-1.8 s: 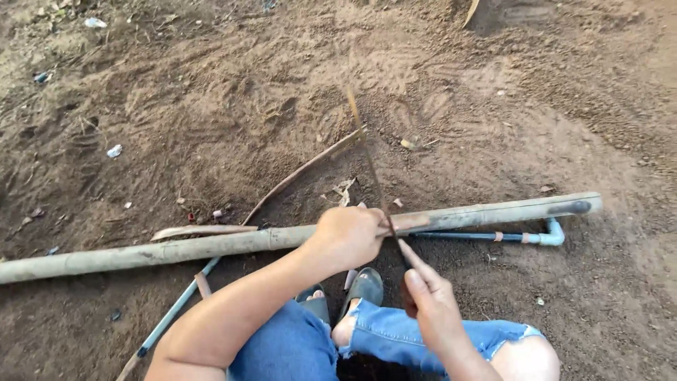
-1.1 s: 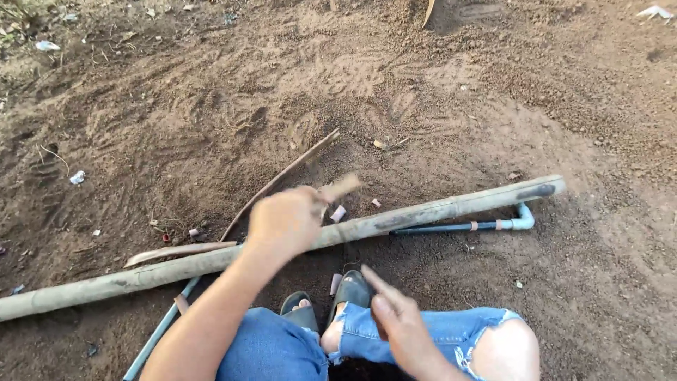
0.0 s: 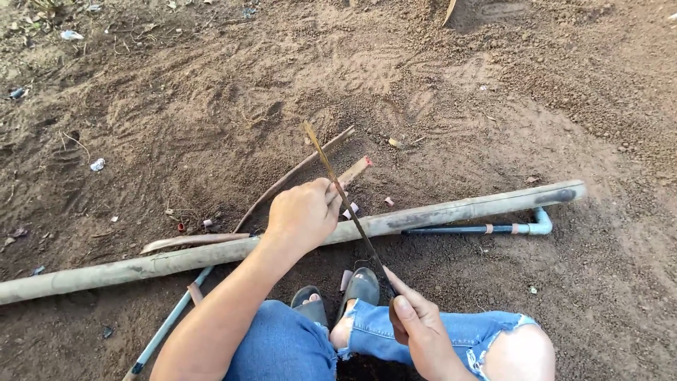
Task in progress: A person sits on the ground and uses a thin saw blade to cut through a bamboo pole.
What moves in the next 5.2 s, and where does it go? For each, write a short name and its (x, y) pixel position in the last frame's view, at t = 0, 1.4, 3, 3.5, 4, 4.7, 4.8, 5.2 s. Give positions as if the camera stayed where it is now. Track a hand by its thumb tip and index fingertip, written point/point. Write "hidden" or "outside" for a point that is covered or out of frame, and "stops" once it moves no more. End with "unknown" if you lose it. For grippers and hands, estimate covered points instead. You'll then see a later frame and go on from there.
thin saw blade with black taped handle: (348, 208) (391, 183) hidden hidden (316, 209) (324, 211) (324, 219) (350, 241)
short brown hose piece with red tip: (346, 178) (362, 195) hidden hidden (311, 190) (328, 215) (330, 225) (355, 246)
left hand: (333, 195)/(322, 203) (361, 220)/(347, 215) (320, 198)/(314, 199) (317, 203)/(313, 202) (309, 220)/(306, 219) (319, 232)/(313, 230) (320, 237)/(315, 236) (344, 257)/(345, 252)
right hand: (398, 298)/(384, 272) (413, 295)/(405, 255) unknown

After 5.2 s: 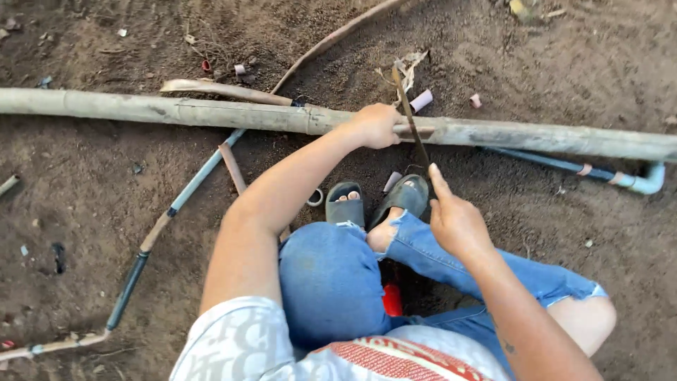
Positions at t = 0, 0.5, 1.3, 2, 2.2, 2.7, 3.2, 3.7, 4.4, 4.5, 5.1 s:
thin saw blade with black taped handle: (414, 127) (429, 133) (441, 154) (414, 112) (423, 124) (441, 154) (418, 148) (414, 149) (408, 153) stops
short brown hose piece with red tip: (413, 130) (420, 121) (427, 118) (413, 119) (418, 130) (419, 138) (414, 137) (412, 136) (403, 137) (402, 138) (397, 137)
left hand: (396, 140)/(398, 132) (409, 135)/(406, 125) (420, 144)/(412, 118) (396, 136)/(390, 128) (407, 136)/(408, 126) (412, 150)/(414, 139) (399, 146)/(398, 142) (393, 146)/(392, 144) (386, 143)/(386, 141) (385, 144)/(384, 142) (379, 138)/(379, 136)
right hand: (438, 204)/(434, 166) (434, 204)/(438, 168) (437, 225)/(454, 186) (417, 203)/(435, 160) (431, 202)/(444, 162) (443, 214)/(450, 187) (431, 212)/(432, 183) (424, 218)/(425, 186) (419, 216)/(419, 185) (418, 216)/(418, 184) (408, 218)/(416, 187)

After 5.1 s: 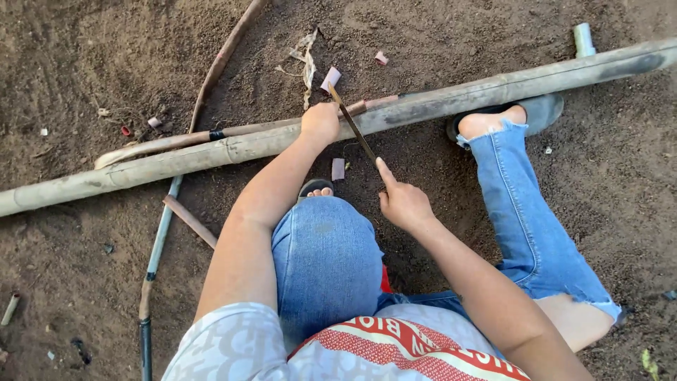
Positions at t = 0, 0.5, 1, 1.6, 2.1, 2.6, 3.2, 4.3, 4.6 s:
thin saw blade with black taped handle: (357, 131) (362, 130) (359, 131) (350, 116) (350, 120) (350, 113) (345, 108) (348, 115) (343, 110)
right hand: (386, 194)/(382, 159) (393, 188)/(388, 154) (390, 196)/(383, 165) (383, 179)/(374, 148) (385, 178)/(374, 144) (383, 174)/(373, 143) (379, 162)/(370, 133) (381, 176)/(370, 145) (376, 167)/(367, 137)

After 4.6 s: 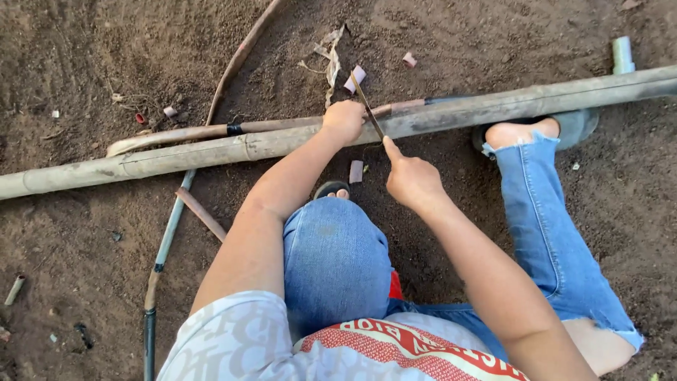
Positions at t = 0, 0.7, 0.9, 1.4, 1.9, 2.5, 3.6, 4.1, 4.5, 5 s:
thin saw blade with black taped handle: (369, 112) (378, 122) (379, 118) (382, 116) (384, 117) (385, 118) (380, 134) (382, 128) (378, 122) (376, 124)
short brown hose piece with red tip: (377, 112) (371, 102) (376, 96) (381, 95) (383, 94) (385, 95) (380, 113) (386, 116) (384, 119) (381, 110)
left hand: (359, 124)/(356, 123) (358, 111)/(356, 111) (362, 107)/(357, 107) (366, 106)/(361, 105) (369, 105)/(363, 105) (370, 106)/(364, 106) (364, 121)/(361, 120) stops
right hand: (400, 173)/(391, 142) (404, 186)/(398, 149) (401, 185)/(399, 146) (395, 189)/(402, 146) (391, 190)/(402, 148) (391, 192)/(401, 149) (393, 201)/(400, 158) (400, 199)/(404, 159) (406, 185)/(400, 152) (406, 184)/(395, 150)

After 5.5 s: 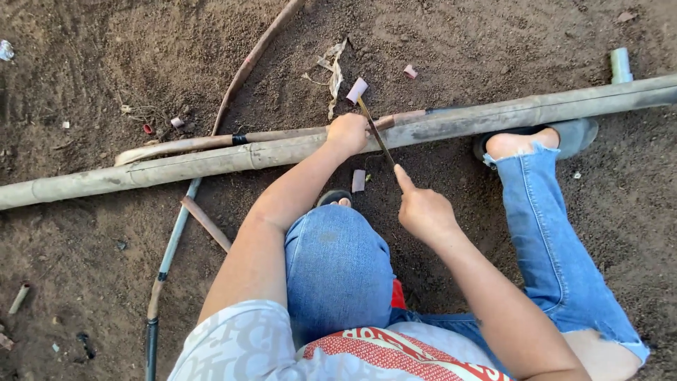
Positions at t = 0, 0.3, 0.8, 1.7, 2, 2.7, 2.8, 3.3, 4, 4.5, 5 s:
thin saw blade with black taped handle: (380, 140) (373, 121) (375, 134) (369, 123) (377, 124) outside outside outside outside outside hidden
short brown hose piece with red tip: (380, 124) (379, 118) (378, 125) (376, 120) (378, 111) (398, 51) (391, 42) outside outside outside outside
left hand: (363, 134)/(361, 132) (363, 133)/(360, 132) (362, 132)/(358, 131) (359, 131)/(358, 132) (361, 124)/(358, 124) (398, 78)/(386, 84) (405, 69)/(394, 66) outside (670, 334)/outside (661, 355)/outside (650, 361)/outside
right hand: (410, 199)/(402, 167) (405, 183)/(396, 153) (402, 188)/(392, 156) (401, 179)/(391, 151) (402, 182)/(396, 152) (445, 84)/(472, 53) (514, 52)/(546, 14) outside outside unknown

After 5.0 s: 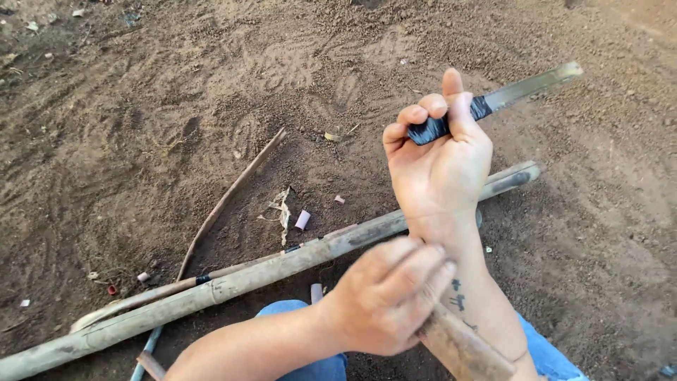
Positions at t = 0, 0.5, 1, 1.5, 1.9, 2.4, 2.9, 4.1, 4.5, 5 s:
thin saw blade with black taped handle: (497, 99) (491, 118) (487, 118) (510, 116) (511, 150) (420, 179) (346, 218) (353, 214) (345, 217) (337, 223)
short brown hose piece with red tip: (457, 344) (455, 343) (447, 331) (428, 355) (344, 178) (325, 160) (341, 183) (341, 183) (341, 182) (326, 179)
left hand: (442, 305)/(449, 263) (442, 308)/(454, 262) (441, 298)/(452, 259) (442, 336)/(458, 307) (368, 205)/(366, 191) (324, 184)/(325, 177) (320, 196)/(313, 198) (331, 209)/(329, 197) (316, 188)/(328, 194) (302, 176)/(305, 187)
right hand: (467, 94)/(459, 78) (470, 103)/(462, 88) (469, 104)/(460, 90) (481, 117)/(474, 99) (429, 232)/(426, 209) (403, 283)/(395, 274) (386, 301)/(371, 283) (389, 295)/(378, 270) (383, 297)/(373, 272) (375, 300)/(364, 276)

